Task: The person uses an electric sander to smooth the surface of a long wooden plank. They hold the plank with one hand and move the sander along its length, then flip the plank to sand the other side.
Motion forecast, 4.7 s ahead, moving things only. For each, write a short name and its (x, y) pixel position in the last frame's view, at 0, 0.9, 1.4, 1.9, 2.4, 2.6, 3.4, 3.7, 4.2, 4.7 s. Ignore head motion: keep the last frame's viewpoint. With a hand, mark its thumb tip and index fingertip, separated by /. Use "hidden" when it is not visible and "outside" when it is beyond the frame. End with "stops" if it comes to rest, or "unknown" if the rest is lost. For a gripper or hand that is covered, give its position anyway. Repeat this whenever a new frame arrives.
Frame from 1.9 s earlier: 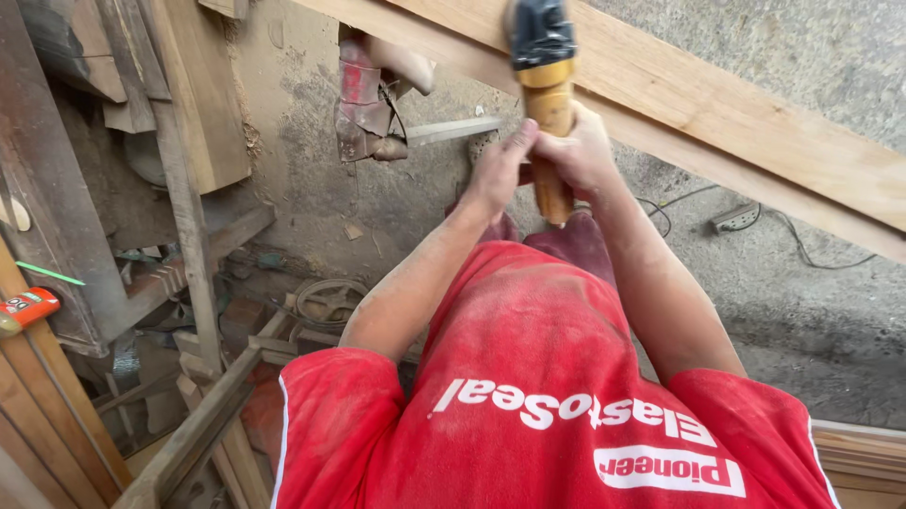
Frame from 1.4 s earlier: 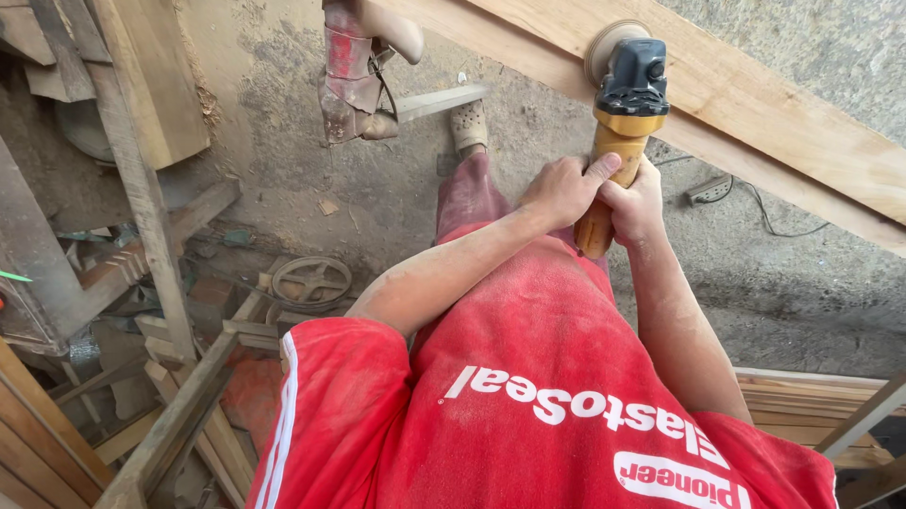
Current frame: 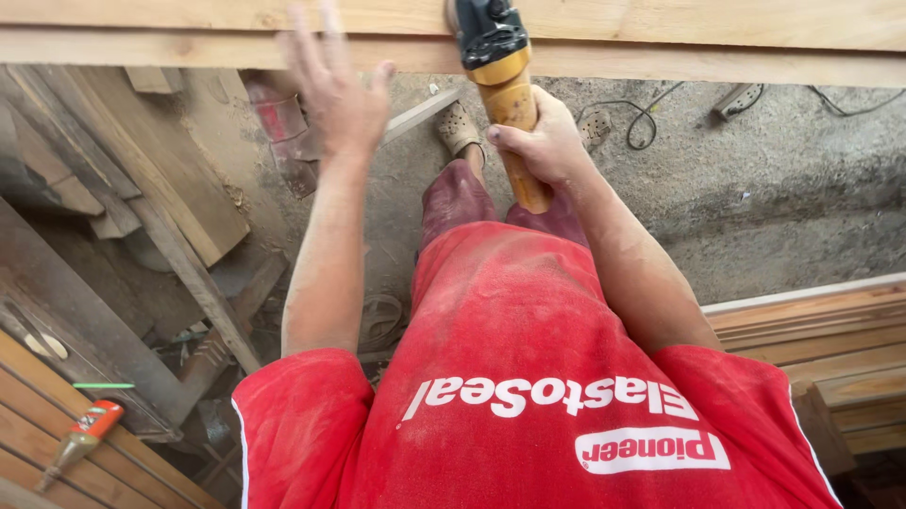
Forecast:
yellow and black electric sander: (504, 85) (678, 74) (719, 71) (887, 85) (718, 102) (860, 116) (708, 87) (894, 81) outside (898, 115)
long wooden plank: (566, 31) (591, 23) (669, 16) (759, 10) (793, 29) (790, 29) (764, 32) (777, 27) (778, 26) (772, 34)
left hand: (388, 66)/(319, 4) (389, 61)/outside (477, 73)/outside (529, 83)/outside (518, 89)/outside (519, 93)/outside (492, 87)/outside (512, 94)/outside (505, 94)/outside (523, 91)/outside
right hand: (495, 127)/(505, 101) (653, 92)/(656, 86) (694, 88)/(693, 81) (873, 97)/(845, 94) (703, 141)/(703, 121) (832, 133)/(817, 122) (693, 123)/(691, 104) (871, 97)/(856, 87) outside (874, 144)/(860, 126)

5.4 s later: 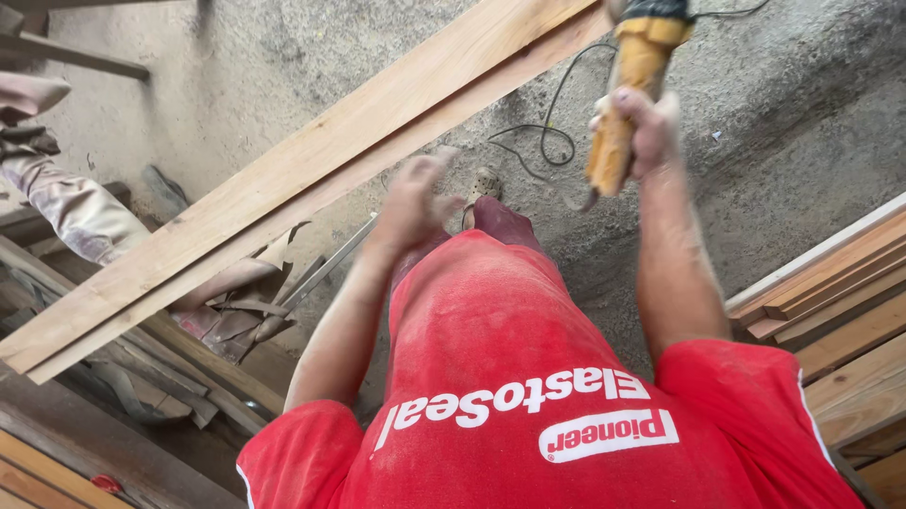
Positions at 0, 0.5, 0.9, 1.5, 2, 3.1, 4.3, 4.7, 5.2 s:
yellow and black electric sander: (637, 71) (632, 101) (664, 191) (635, 216) (611, 229) (702, 144) (331, 392) (220, 377) (140, 387)
long wooden plank: (453, 78) (453, 78) (526, 9) outside outside (266, 176) stops
left hand: (464, 201)/(454, 152) (566, 220)/(595, 196) (499, 11)/outside outside outside (557, 248)/(579, 202) (401, 466)/(353, 452) (318, 406)/(274, 396) (192, 419)/(184, 402)
right hand: (618, 91)/(619, 75) (621, 116)/(600, 103) (687, 181)/(660, 172) (659, 202)/(631, 197) (643, 214)/(626, 204) (728, 135)/(682, 133) (369, 374)/(347, 352) (245, 387)/(247, 363) (164, 409)/(164, 388)

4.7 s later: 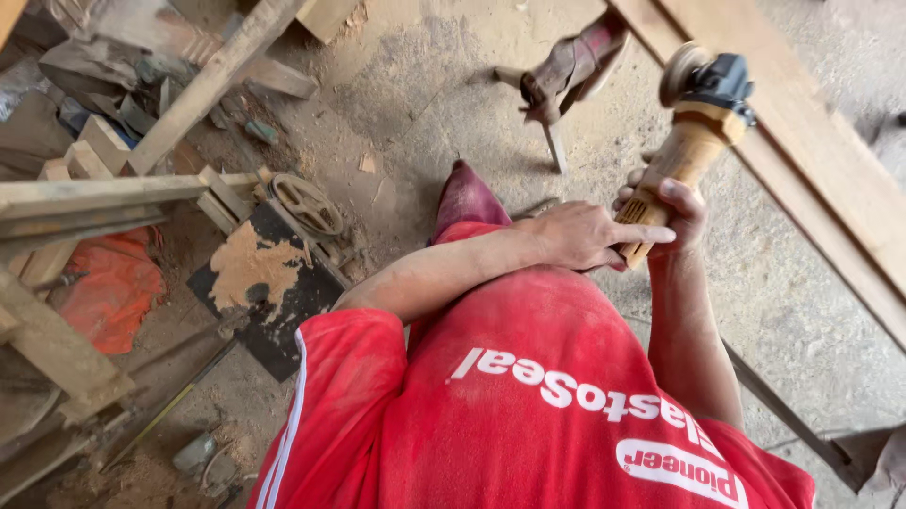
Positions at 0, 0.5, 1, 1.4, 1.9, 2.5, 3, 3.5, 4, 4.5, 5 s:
yellow and black electric sander: (687, 153) outside outside outside outside outside outside outside (615, 2) (687, 118) (632, 13)
left hand: (629, 276)/(676, 241) (559, 44)/(566, 19) outside outside outside outside/(595, 13) outside/(573, 11) outside (605, 7)/(605, 53) (680, 118)/(650, 149) outside
right hand: (666, 184)/(650, 157) outside outside outside outside outside outside outside (583, 10)/(600, 8) (657, 120)/(668, 119) (596, 26)/(612, 25)

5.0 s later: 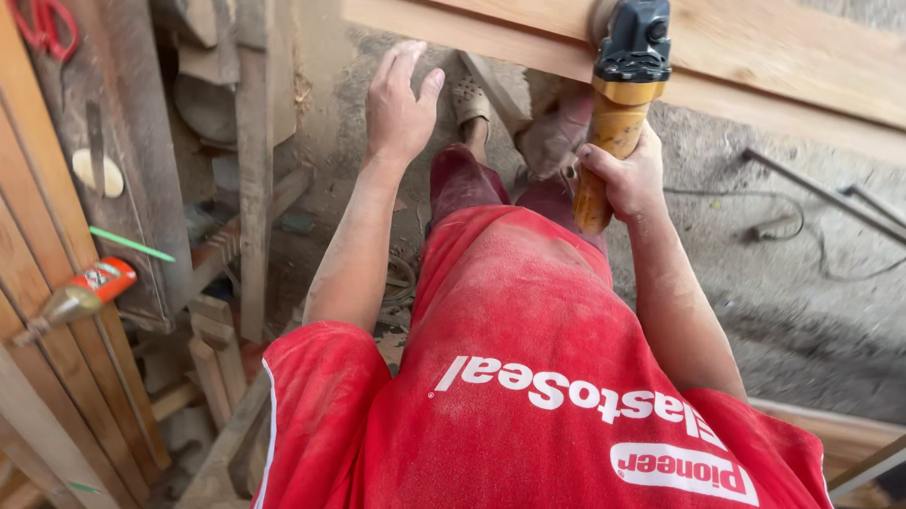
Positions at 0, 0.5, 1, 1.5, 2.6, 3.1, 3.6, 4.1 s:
yellow and black electric sander: (620, 110) (430, 69) (569, 117) (742, 173) (761, 162) (808, 149) outside (905, 168)
long wooden plank: (807, 71) (807, 71) (807, 71) (659, 54) (696, 59) (761, 79) (851, 99) (877, 104)
left hand: (438, 76)/(424, 47) (389, 148)/(376, 126) (412, 67)/(386, 9) (536, 8)/outside (533, 2)/outside (608, 44)/outside (601, 57)/outside (601, 49)/outside
right hand: (587, 150)/(601, 125) (416, 122)/(429, 86) (542, 160)/(554, 125) (711, 180)/(722, 163) (744, 167)/(752, 147) (784, 159)/(791, 141) (898, 186)/(893, 171) (879, 188)/(878, 168)

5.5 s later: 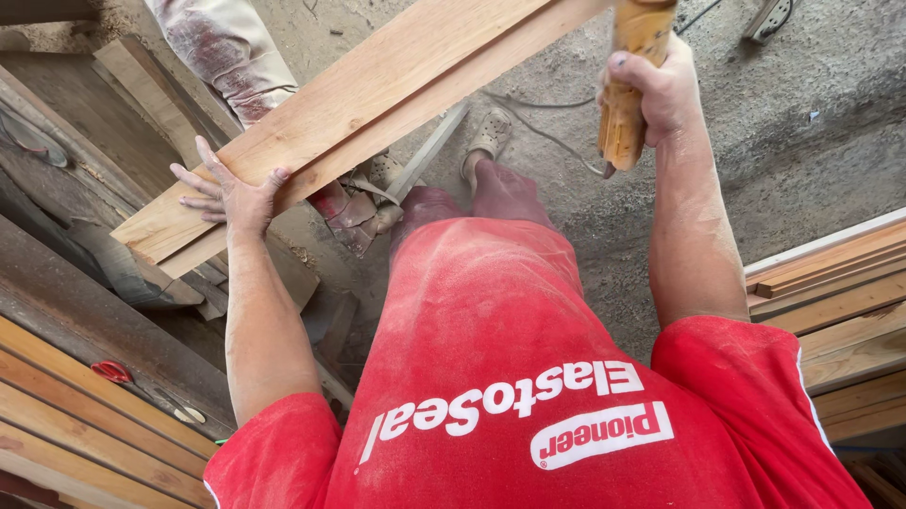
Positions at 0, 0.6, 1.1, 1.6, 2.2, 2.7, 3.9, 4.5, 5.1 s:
yellow and black electric sander: (637, 49) (552, 73) (610, 47) (381, 166) (331, 192) (376, 159) (242, 236) (322, 188) (178, 265)
long wooden plank: (460, 54) (476, 30) (459, 63) outside (530, 27) (472, 66) (263, 187) stops
left hand: (293, 170)/(196, 139) (293, 172)/(194, 144) (292, 172)/(193, 145) (258, 203)/(207, 185) (211, 224)/(150, 224) (204, 224)/(150, 233) (246, 256)/(288, 233) (318, 204)/(361, 196) (175, 280)/(221, 255)
right hand: (616, 61)/(617, 38) (545, 121)/(549, 92) (596, 72)/(595, 66) (384, 203)/(387, 178) (334, 226)/(338, 198) (367, 189)/(376, 168) (254, 270)/(253, 245) (330, 228)/(329, 207) (194, 293)/(194, 270)

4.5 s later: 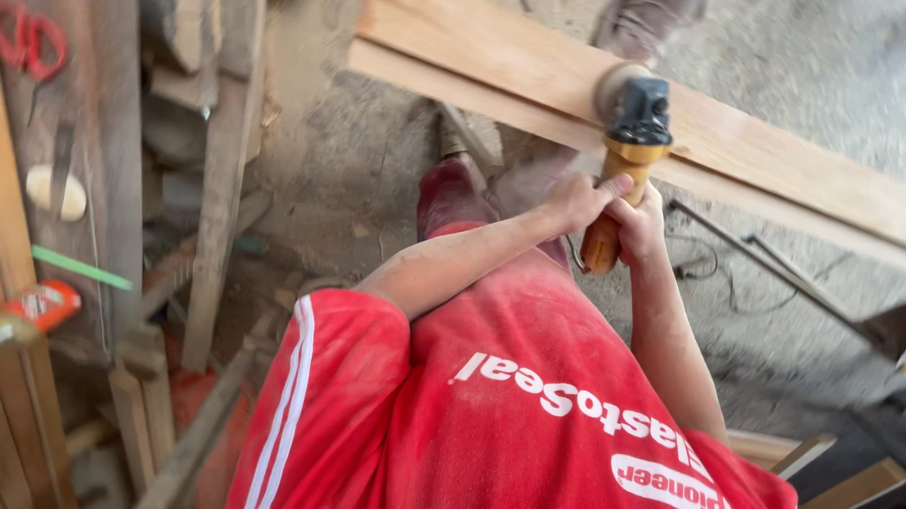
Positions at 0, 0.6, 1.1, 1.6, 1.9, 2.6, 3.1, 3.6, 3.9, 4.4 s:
yellow and black electric sander: (627, 163) (430, 73) (565, 117) (710, 205) (726, 215) (774, 222) (851, 288) (872, 346) (774, 365) (743, 376)
long wooden plank: (779, 177) (779, 177) (779, 177) (779, 177) (749, 168) outside outside outside outside outside
left hand: (630, 175)/(612, 189) (418, 83)/(458, 105) (563, 135)/(559, 155) (582, 164)/(575, 133) (509, 119)/(515, 54) (508, 128)/(493, 61) (759, 359)/(795, 345) (779, 386)/(809, 386) (735, 230)/(762, 179) (761, 180)/(770, 121)
right hand: (603, 197)/(605, 178) (424, 118)/(431, 93) (549, 155)/(556, 131) (685, 220)/(686, 208) (698, 228)/(701, 216) (750, 233)/(749, 224) (834, 298)/(825, 281) (839, 340)/(826, 321) (794, 370)/(781, 348) (763, 383)/(755, 363)

